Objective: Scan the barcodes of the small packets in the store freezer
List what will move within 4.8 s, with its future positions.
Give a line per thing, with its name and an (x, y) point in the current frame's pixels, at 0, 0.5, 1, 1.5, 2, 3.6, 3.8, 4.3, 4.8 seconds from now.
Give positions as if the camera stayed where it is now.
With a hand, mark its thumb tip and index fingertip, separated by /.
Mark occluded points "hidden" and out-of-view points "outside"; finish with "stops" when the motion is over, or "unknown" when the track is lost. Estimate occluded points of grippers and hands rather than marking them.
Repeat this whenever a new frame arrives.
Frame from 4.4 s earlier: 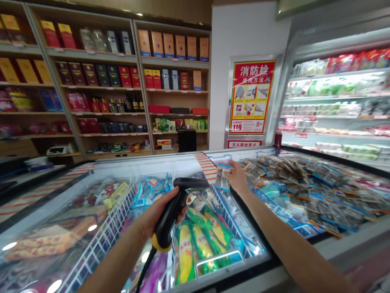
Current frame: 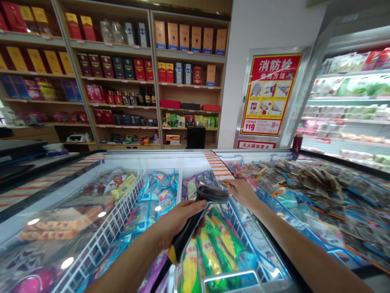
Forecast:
small blue-edged snack packet: (235, 187) (243, 176) (240, 178) (238, 180) (238, 179) (240, 178) (241, 178) (240, 177) (231, 183)
left hand: (208, 201)/(204, 215) (207, 200)/(205, 216) (204, 199)/(205, 215) (202, 195)/(201, 213) (204, 197)/(202, 215) (205, 199)/(201, 215) (206, 201)/(202, 215) (208, 202)/(202, 216) (205, 194)/(202, 210)
right hand: (230, 187)/(224, 182) (245, 174)/(243, 174) unknown

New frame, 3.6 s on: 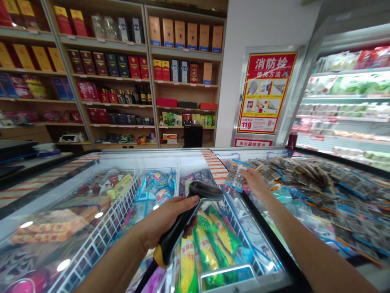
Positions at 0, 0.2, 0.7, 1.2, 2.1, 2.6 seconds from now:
black and yellow barcode scanner: (186, 216) (186, 216) (187, 218) (188, 211) (262, 167) (238, 177)
small blue-edged snack packet: (236, 175) (236, 175) (236, 175) (228, 180) (212, 190) (180, 171)
left hand: (200, 197)/(197, 212) (202, 198)/(198, 212) (203, 200)/(197, 213) (200, 191)/(198, 207) (219, 190)/(206, 181) (178, 174)/(176, 171)

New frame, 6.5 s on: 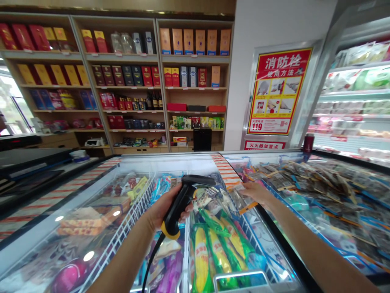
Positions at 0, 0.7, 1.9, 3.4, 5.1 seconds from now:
black and yellow barcode scanner: (182, 201) (193, 210) (195, 210) (197, 210) (246, 189)
small orange-edged snack packet: (243, 199) (242, 178) (244, 179) (246, 179) (231, 180)
left hand: (184, 183)/(195, 200) (199, 197)/(199, 217) (200, 195)/(202, 216) (202, 197)/(202, 217) (238, 183)/(241, 183)
right hand: (239, 189)/(238, 185) (245, 176)/(245, 169) (248, 176)/(247, 171) (250, 176)/(248, 170) (243, 179)/(237, 180)

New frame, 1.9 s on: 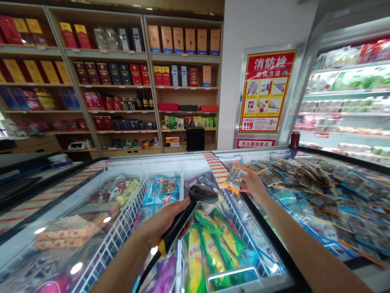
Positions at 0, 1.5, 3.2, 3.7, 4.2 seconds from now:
black and yellow barcode scanner: (186, 212) (187, 212) (236, 188) (249, 193) (240, 211)
small orange-edged snack packet: (235, 177) (237, 177) (223, 180) (216, 180) (192, 172)
left hand: (190, 197)/(193, 218) (192, 198)/(193, 219) (229, 182)/(233, 181) (217, 187)/(213, 183) (192, 177)/(189, 177)
right hand: (239, 174)/(238, 169) (240, 174)/(239, 168) (234, 177)/(229, 179) (241, 185)/(242, 188) (230, 195)/(229, 201)

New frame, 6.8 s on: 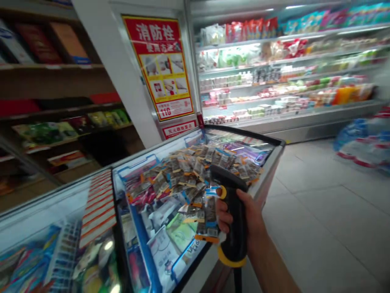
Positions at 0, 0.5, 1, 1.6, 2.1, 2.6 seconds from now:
black and yellow barcode scanner: (234, 213) (245, 260) (215, 268) (100, 261) (106, 264) (116, 261)
small orange-edged snack packet: hidden hidden hidden (87, 208) (77, 208) (73, 210)
right hand: (238, 191)/(223, 193) (246, 232)/(230, 239) (213, 241)/(203, 244) (97, 232)/(89, 248) (103, 235)/(95, 250) (110, 235)/(102, 250)

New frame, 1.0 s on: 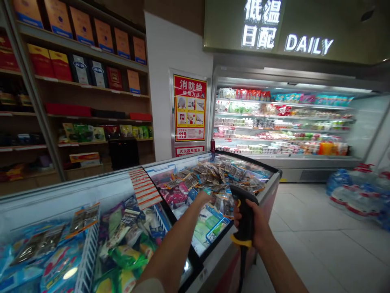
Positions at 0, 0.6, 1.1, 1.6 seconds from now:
black and yellow barcode scanner: (245, 215) (169, 209) (170, 215) (173, 216)
small orange-edged snack packet: hidden (142, 185) (132, 186) (131, 186)
right hand: (243, 201)/(237, 203) (167, 192)/(162, 200) (167, 197)/(162, 205) (169, 200)/(164, 208)

